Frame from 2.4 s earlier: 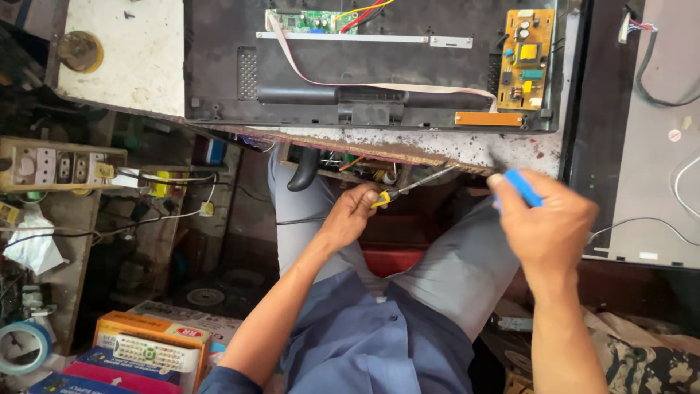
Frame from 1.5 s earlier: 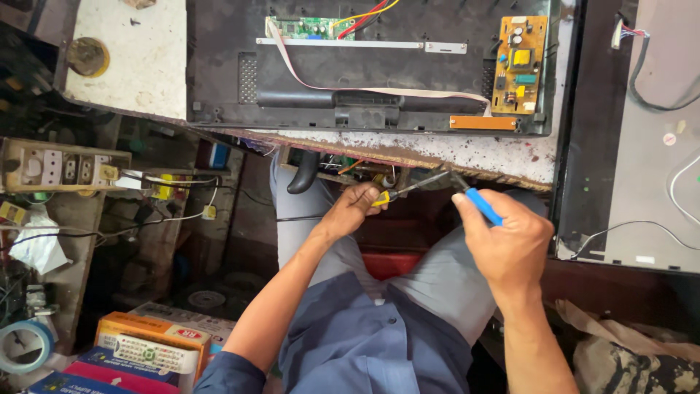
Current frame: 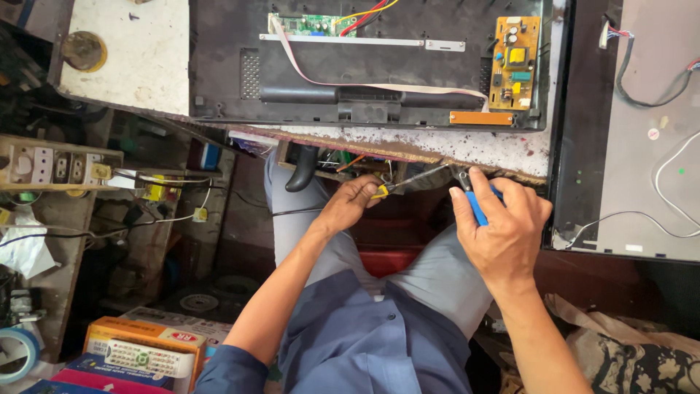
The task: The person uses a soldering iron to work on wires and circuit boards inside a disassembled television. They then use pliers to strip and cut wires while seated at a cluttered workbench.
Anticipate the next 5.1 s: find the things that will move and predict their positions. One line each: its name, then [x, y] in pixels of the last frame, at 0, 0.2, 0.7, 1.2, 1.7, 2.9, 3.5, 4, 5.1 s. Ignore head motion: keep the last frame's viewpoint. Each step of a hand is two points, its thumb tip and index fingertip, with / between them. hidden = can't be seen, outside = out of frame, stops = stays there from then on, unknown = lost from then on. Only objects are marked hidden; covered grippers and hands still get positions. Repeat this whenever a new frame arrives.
yellow soldering iron: [380, 192] [379, 190] [379, 190] [379, 191] [381, 191] [380, 192] [382, 190] [314, 237] [19, 97]
blue-handled cutting pliers: [475, 198] [475, 198] [472, 194] [473, 195] [469, 182] [476, 196] [492, 175] [394, 175] [390, 139]
left hand: [375, 185]/[385, 186] [375, 184]/[385, 185] [375, 184]/[384, 186] [376, 184]/[383, 190] [376, 185]/[384, 189] [377, 185]/[385, 188] [378, 184]/[387, 186] [308, 238]/[318, 243] [29, 118]/[33, 121]
right hand: [452, 192]/[472, 170] [454, 191]/[473, 171] [451, 192]/[467, 169] [451, 193]/[467, 172] [464, 185]/[472, 168] [455, 192]/[469, 171] [484, 174]/[495, 164] [374, 176]/[386, 155] [358, 175]/[358, 164]

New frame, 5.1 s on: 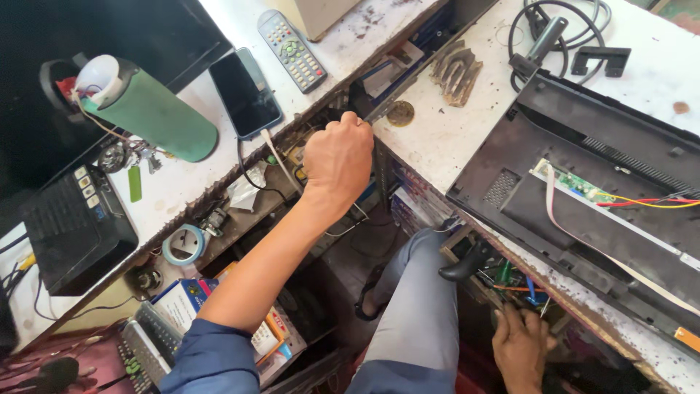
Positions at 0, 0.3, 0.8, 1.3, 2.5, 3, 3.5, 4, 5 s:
yellow soldering iron: [364, 121] [377, 123] [439, 132] [513, 137] hidden hidden hidden hidden hidden
blue-handled cutting pliers: [533, 291] [533, 291] [533, 291] [533, 291] [533, 291] [533, 291] [533, 291] [526, 342] outside
wooden tool drawer: [503, 282] [503, 282] hidden hidden [504, 301] [484, 325] [488, 323] [485, 321] [486, 326]
left hand: [358, 136]/[356, 137] [374, 135]/[365, 137] [424, 139]/[421, 126] [475, 135]/[472, 118] [463, 327]/[451, 314] [445, 347]/[452, 350] [443, 353]/[443, 347] [440, 355]/[440, 349] [442, 363]/[445, 354]
right hand: [499, 315]/[506, 306] [503, 319]/[508, 304] [543, 295]/[550, 288] [530, 350]/[529, 341] [497, 320]/[508, 311] [449, 385]/[454, 379] [491, 381]/[496, 375] [525, 370]/[532, 367] outside

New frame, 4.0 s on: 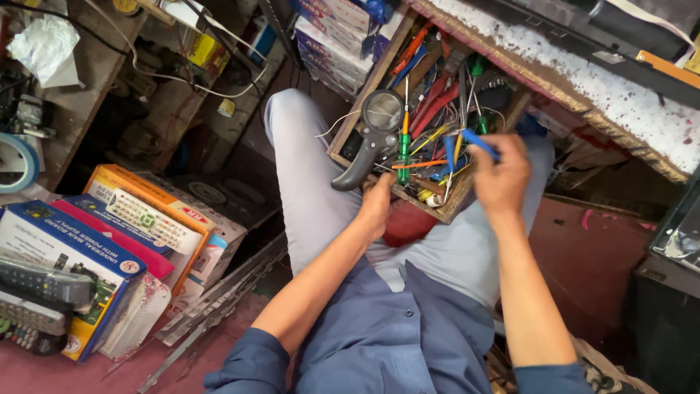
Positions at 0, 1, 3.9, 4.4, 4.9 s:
blue-handled cutting pliers: [464, 142] [530, 182] hidden [436, 177] hidden
left hand: [392, 173]/[391, 170] [396, 179]/[397, 171] [385, 115]/[387, 105] [410, 155]/[413, 149] [428, 162]/[431, 162]
right hand: [475, 146]/[482, 141] [539, 179]/[527, 172] unknown

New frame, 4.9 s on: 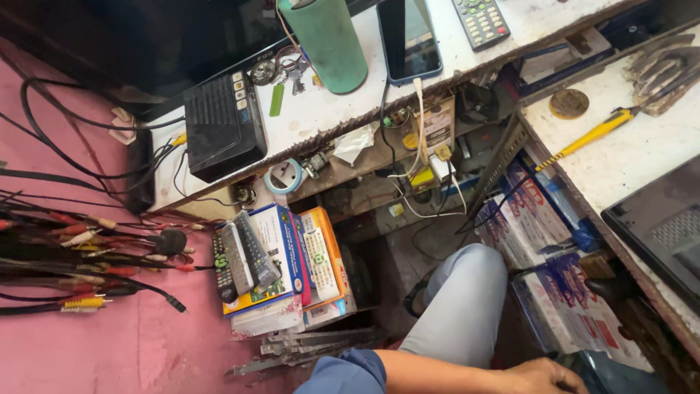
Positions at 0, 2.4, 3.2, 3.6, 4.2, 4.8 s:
left hand: outside [483, 120]/[464, 117] [498, 273]/[495, 259] [539, 316]/[539, 297] [549, 333]/[553, 316] [556, 346]/[559, 328]

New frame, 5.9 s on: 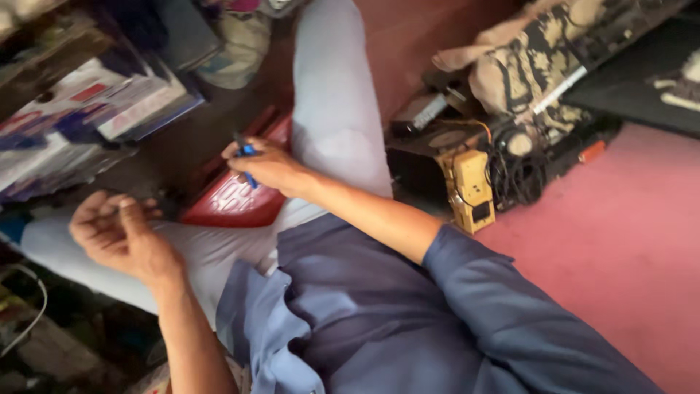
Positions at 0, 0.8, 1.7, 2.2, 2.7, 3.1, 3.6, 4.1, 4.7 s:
blue-handled cutting pliers: [246, 155] [249, 180] [273, 142] [262, 122] [254, 124] [255, 126] [256, 129] [259, 131] [208, 172]
wooden tool drawer: hidden [76, 114] [100, 133] [121, 171] [102, 183] [50, 221] stops
black-handled magnifying glass: [48, 153] [48, 153] [48, 153] [48, 153] [48, 153] [48, 153] [162, 190] [93, 89] [61, 138]
left hand: [126, 199]/[102, 200] [54, 105]/[80, 93] [139, 153]/[161, 160] [210, 195]/[227, 196] [212, 205]/[227, 200] [212, 214]/[229, 210] [150, 246]/[120, 253] [74, 151]/[9, 122] [89, 198]/[88, 186]
right hand: [231, 162]/[227, 157] [242, 184]/[237, 182] [263, 142]/[256, 137] [249, 129]/[247, 113] [243, 136]/[237, 123] [241, 135]/[237, 124] [244, 143]/[236, 133] [245, 140]/[237, 131] [195, 185]/[190, 176]

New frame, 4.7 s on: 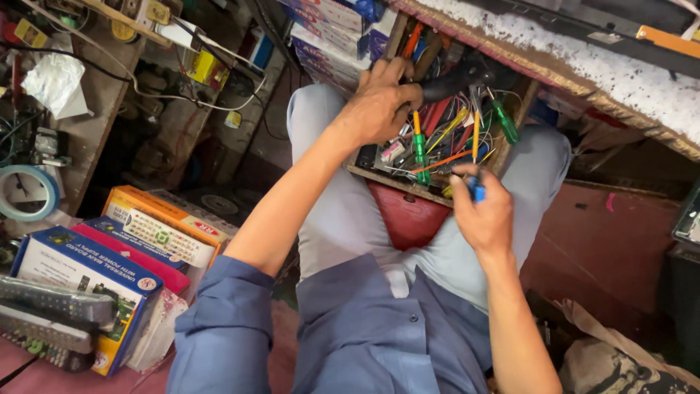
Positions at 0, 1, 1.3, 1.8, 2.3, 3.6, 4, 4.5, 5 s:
blue-handled cutting pliers: [476, 186] [496, 176] [536, 184] [539, 192] [514, 165] [602, 251] [559, 214] [526, 142] [426, 197]
beige wire with small connector: hidden hidden hidden hidden [534, 157] [604, 249] [552, 234] hidden hidden
red and black wire with white connector: hidden hidden hidden hidden hidden [476, 210] [485, 206] [372, 200] [313, 182]
left hand: [402, 113]/[413, 109] [412, 119]/[422, 98] [408, 115]/[427, 106] [454, 108]/[464, 101] [515, 157]/[523, 141] [391, 150]/[390, 130] [459, 209]/[470, 197] [352, 201]/[358, 198] [314, 173]/[318, 168]
right hand: [458, 181]/[461, 173] [482, 161]/[475, 161] [532, 169]/[523, 166] [520, 179]/[523, 168] [493, 151]/[491, 144] [598, 250]/[587, 228] [542, 193]/[542, 190] [495, 148]/[506, 125] [424, 202]/[426, 183]

